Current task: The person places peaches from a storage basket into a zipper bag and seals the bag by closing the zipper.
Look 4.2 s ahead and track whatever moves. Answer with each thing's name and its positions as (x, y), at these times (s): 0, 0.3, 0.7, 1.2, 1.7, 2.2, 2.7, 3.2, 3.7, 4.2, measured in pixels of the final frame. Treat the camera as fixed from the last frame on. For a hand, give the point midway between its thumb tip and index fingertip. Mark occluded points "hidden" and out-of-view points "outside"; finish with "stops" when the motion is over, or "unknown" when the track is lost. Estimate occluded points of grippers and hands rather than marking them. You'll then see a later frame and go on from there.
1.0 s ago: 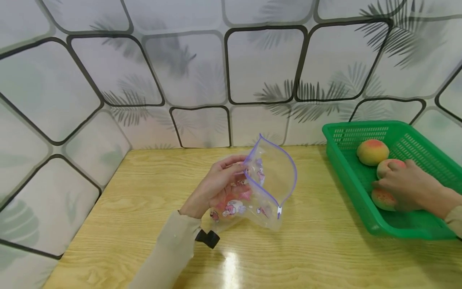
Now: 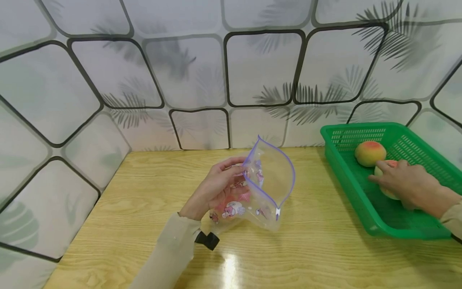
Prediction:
pink and yellow peach: (395, 186) (394, 170) (398, 162) (399, 151) (395, 143) (383, 144) (363, 144) (342, 139) (324, 139) (296, 150)
right hand: (389, 184) (394, 168) (392, 173) (390, 167) (386, 152) (371, 153) (358, 151) (336, 146) (319, 150) (291, 160)

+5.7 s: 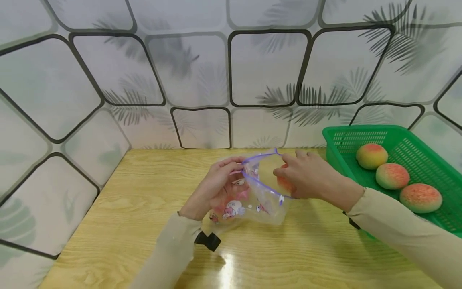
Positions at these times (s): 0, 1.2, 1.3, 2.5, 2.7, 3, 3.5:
clear zipper bag with purple seal: (253, 193) (251, 181) (252, 183) (254, 192) stops
pink and yellow peach: (288, 181) (222, 206) (223, 207) (225, 210) stops
left hand: (245, 164) (238, 149) (241, 154) (245, 160) stops
right hand: (284, 184) (280, 176) (282, 176) (323, 163) (330, 163) (342, 161) (362, 160)

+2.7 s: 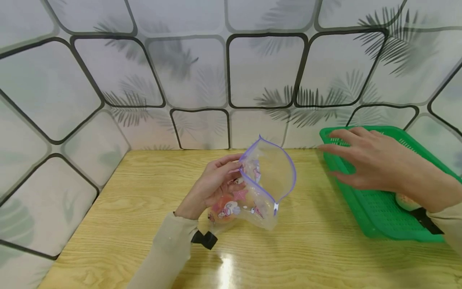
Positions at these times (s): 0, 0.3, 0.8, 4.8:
right hand: (326, 162) (338, 161) (357, 160) unknown

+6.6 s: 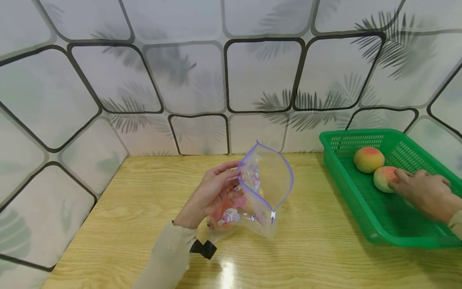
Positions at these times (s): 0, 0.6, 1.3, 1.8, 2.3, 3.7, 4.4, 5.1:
pink and yellow peach: hidden hidden (399, 162) (394, 157) (387, 151) (351, 145) (335, 146) (302, 158)
left hand: (242, 168) (241, 168) (241, 168) (241, 170) (242, 170) (246, 168) (248, 170) (252, 170)

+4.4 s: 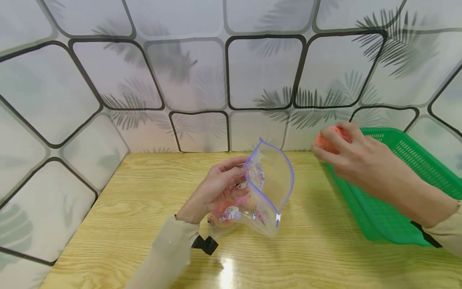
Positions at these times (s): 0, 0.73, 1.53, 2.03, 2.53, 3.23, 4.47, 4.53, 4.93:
clear zipper bag with purple seal: (254, 195) (257, 196) (253, 197) (254, 197) (251, 201) (247, 187) (252, 200) (253, 201) (254, 196)
pink and yellow peach: (333, 143) (300, 155) (284, 168) (283, 180) (286, 198) (259, 204) (264, 206) stops
left hand: (248, 165) (251, 166) (248, 167) (249, 168) (245, 170) (226, 146) (247, 173) (247, 176) (246, 171)
right hand: (330, 152) (293, 167) (279, 179) (277, 193) (281, 205) (270, 185) (281, 193) (281, 193) (278, 190)

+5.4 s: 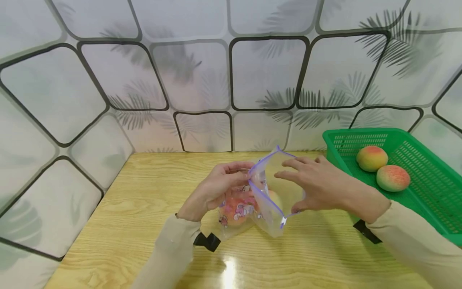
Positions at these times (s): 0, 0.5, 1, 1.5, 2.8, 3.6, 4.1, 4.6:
left hand: (253, 171) (257, 182) (255, 176) stops
right hand: (282, 194) (289, 194) (290, 197) (295, 190) (347, 163) (363, 163) (367, 168) (369, 170)

